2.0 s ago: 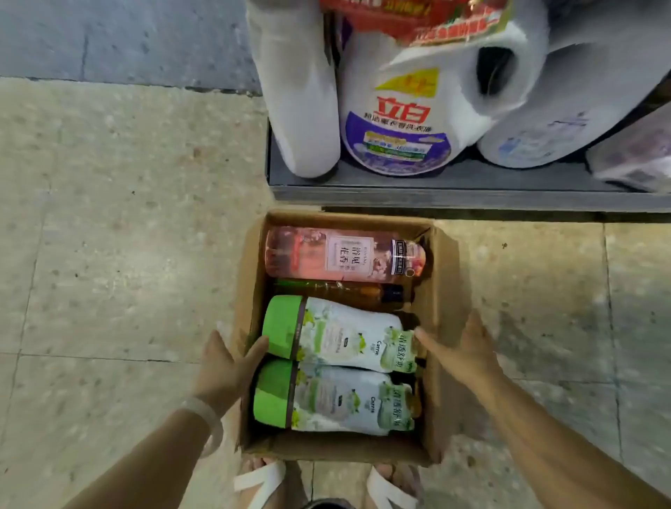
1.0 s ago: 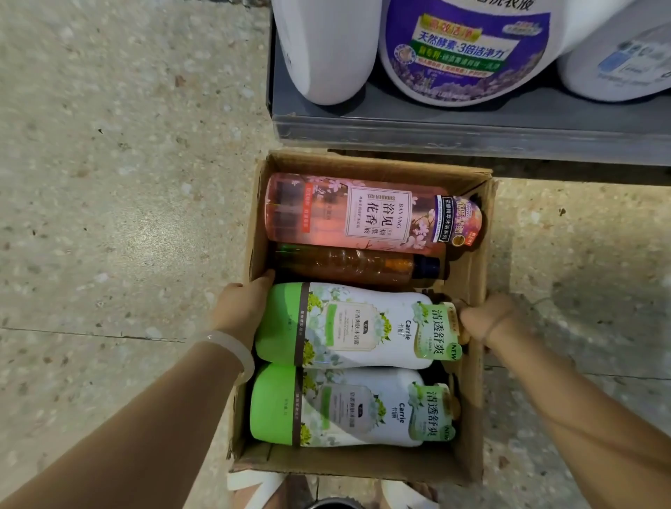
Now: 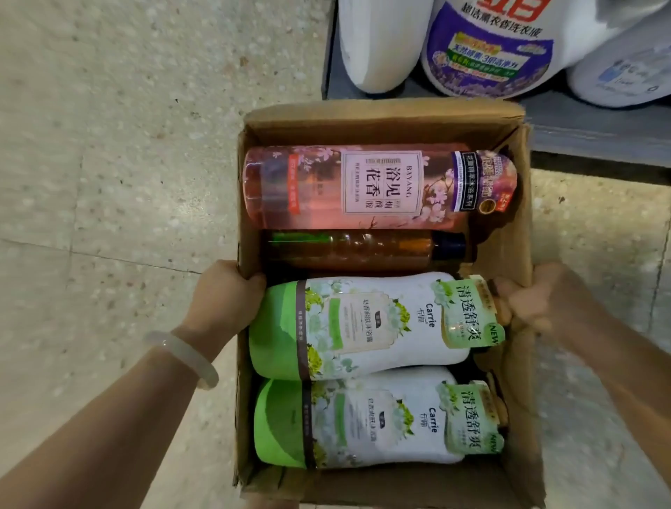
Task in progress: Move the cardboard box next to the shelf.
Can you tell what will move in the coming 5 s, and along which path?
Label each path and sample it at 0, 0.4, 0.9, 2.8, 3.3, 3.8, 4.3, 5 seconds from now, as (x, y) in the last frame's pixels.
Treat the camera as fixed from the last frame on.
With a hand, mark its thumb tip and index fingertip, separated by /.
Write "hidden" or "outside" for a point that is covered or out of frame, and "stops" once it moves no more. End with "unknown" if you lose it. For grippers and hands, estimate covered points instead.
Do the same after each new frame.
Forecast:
open cardboard box: (386, 304) (212, 471) hidden hidden hidden hidden hidden hidden
white and green Carrie pump bottle: (372, 323) outside hidden hidden hidden hidden hidden hidden
brown CLEAR pump bottle: (367, 250) (67, 307) hidden hidden hidden hidden hidden hidden
left hand: (257, 270)/(257, 285) outside unknown
right hand: (489, 281)/(510, 295) outside unknown

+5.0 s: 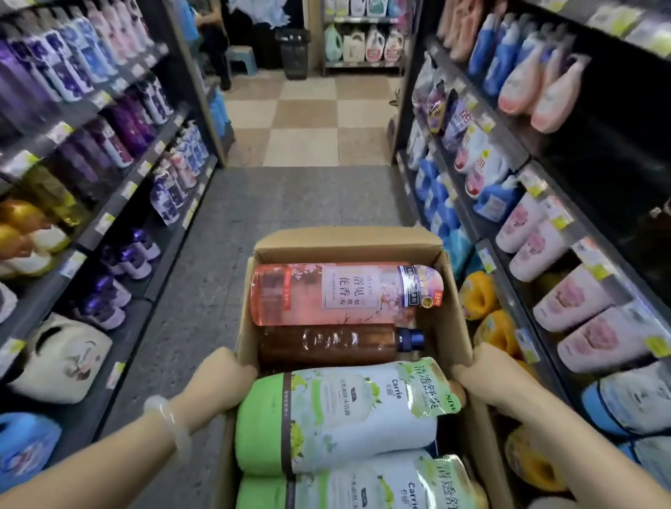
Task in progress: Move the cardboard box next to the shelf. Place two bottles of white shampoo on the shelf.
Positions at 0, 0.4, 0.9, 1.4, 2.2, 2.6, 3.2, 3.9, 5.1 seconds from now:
open cardboard box: (354, 373) (367, 238) (368, 159) (361, 107) (361, 86) (357, 108) (362, 157) stops
white and green Carrie pump bottle: (346, 414) (363, 264) (364, 177) (357, 124) (359, 96) (355, 119) (360, 164) stops
white and green Carrie pump bottle: (356, 486) (375, 301) (373, 198) (361, 136) (361, 105) (358, 126) (361, 172) (361, 169) hidden
pink floral pump bottle: (344, 293) (357, 175) (357, 109) (357, 68) (359, 56) (356, 86) (359, 138) stops
brown CLEAR pump bottle: (338, 343) (353, 223) (355, 149) (355, 104) (357, 84) (354, 109) (358, 154) (359, 160) (359, 160)
left hand: (245, 368)/(241, 383) (289, 242)/(290, 245) (308, 163)/(308, 164) (317, 113)/(317, 108) (332, 88)/(332, 88) (333, 112)/(334, 109) (340, 157)/(341, 156) (345, 154)/(333, 158) (358, 166)/(364, 157)
right hand: (451, 361)/(463, 363) (433, 230)/(442, 234) (415, 154)/(422, 153) (402, 111)/(406, 109) (390, 89)/(393, 88) (380, 113)/(383, 117) (380, 158)/(384, 161) (382, 157)/(386, 162) unknown

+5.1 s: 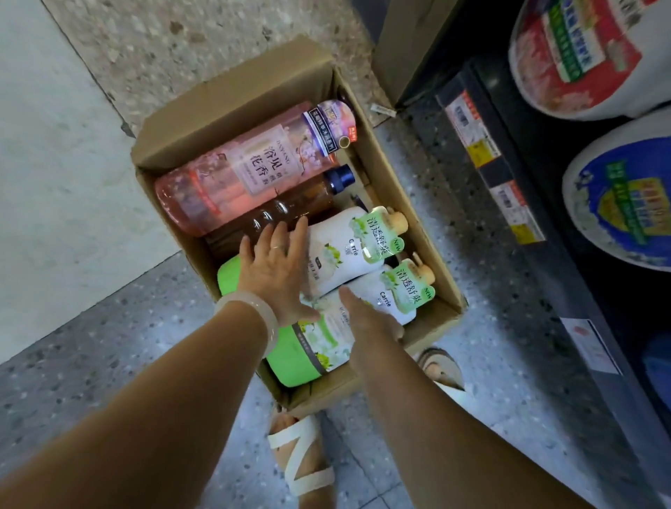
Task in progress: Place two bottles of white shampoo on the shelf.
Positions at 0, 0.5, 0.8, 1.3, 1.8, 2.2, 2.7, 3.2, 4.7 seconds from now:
white and green Carrie pump bottle: (312, 258) (311, 250) (311, 249) (392, 225) hidden hidden hidden hidden hidden
left hand: (324, 313)/(302, 213) (323, 297)/(295, 216) (327, 296)/(288, 216) (527, 403)/(267, 175) unknown

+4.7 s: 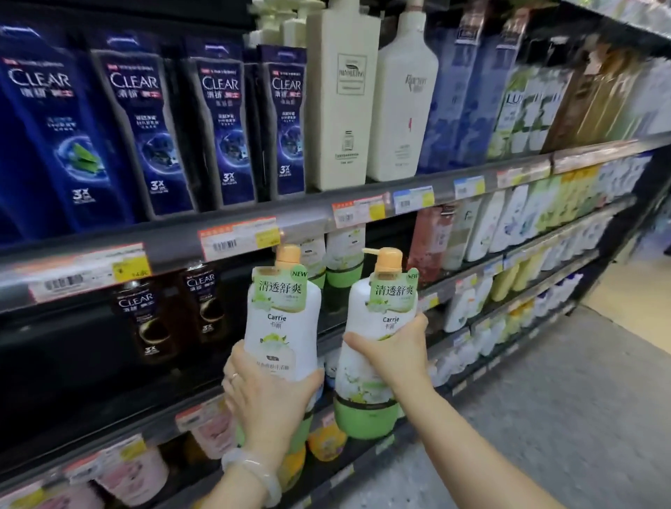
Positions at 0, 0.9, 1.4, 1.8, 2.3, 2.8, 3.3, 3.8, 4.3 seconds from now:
white and green Carrie pump bottle: (280, 346) (343, 311) (347, 308) (352, 306) (348, 291) (342, 260) (335, 270) (339, 265) (341, 266)
white and green Carrie pump bottle: (377, 346) (379, 251) stops
left hand: (322, 374)/(249, 341) (355, 330)/(290, 330) (356, 327)/(292, 328) (360, 326)/(299, 326) (355, 308)/(294, 312) (346, 274)/(293, 272) (351, 300)/(290, 296) (352, 291)/(300, 284) (355, 295)/(303, 284)
right hand: (344, 335)/(398, 311) (353, 252)/(375, 229) (351, 253)/(375, 227) (351, 259)/(376, 231) (361, 303)/(378, 266) (370, 312)/(379, 272) (361, 292)/(384, 255) (349, 290)/(375, 258) (353, 292)/(377, 261)

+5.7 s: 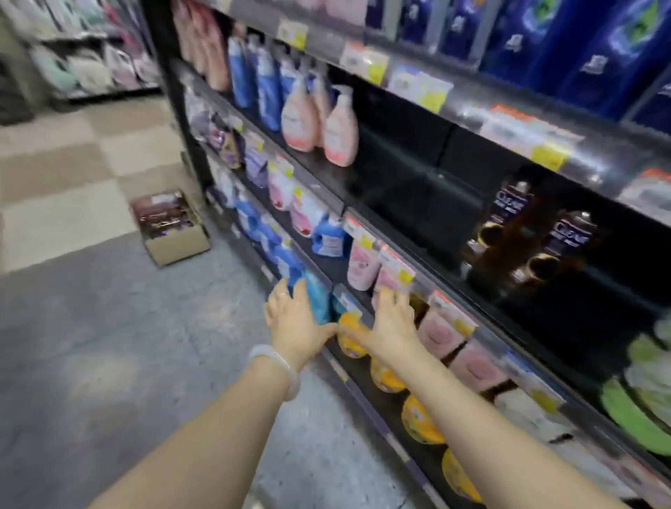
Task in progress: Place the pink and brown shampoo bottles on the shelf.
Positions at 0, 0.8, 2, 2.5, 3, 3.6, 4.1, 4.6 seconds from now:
pink floral pump bottle: (157, 202) (157, 202) (157, 202) (157, 202) (157, 202) (157, 202) (168, 202) (158, 188)
left hand: (341, 320)/(304, 276) (100, 230)/(68, 204) (75, 121)/(73, 110) (101, 116)/(108, 111) (129, 156)/(140, 153) (153, 204)/(163, 194) (160, 208)/(164, 198) (155, 195)/(158, 186)
right hand: (342, 326)/(375, 292) (111, 226)/(128, 198) (99, 127)/(119, 122) (123, 124)/(142, 126) (134, 158)/(150, 163) (147, 206)/(163, 212) (148, 218)/(161, 225) (156, 206)/(171, 216)

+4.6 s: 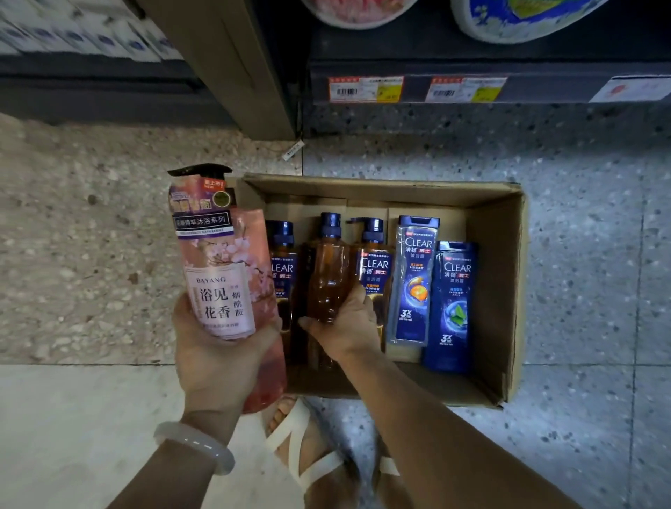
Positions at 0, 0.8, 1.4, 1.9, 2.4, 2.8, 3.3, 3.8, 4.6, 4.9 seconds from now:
pink floral pump bottle: (229, 289) (232, 285) (438, 285) hidden hidden hidden hidden hidden hidden hidden
brown CLEAR pump bottle: (328, 289) (347, 303) outside hidden hidden hidden hidden hidden hidden hidden
left hand: (286, 320)/(212, 287) (286, 323)/(213, 275) (562, 418)/(356, 228) unknown
right hand: (302, 320)/(348, 283) (327, 323)/(358, 291) outside/(610, 230) unknown

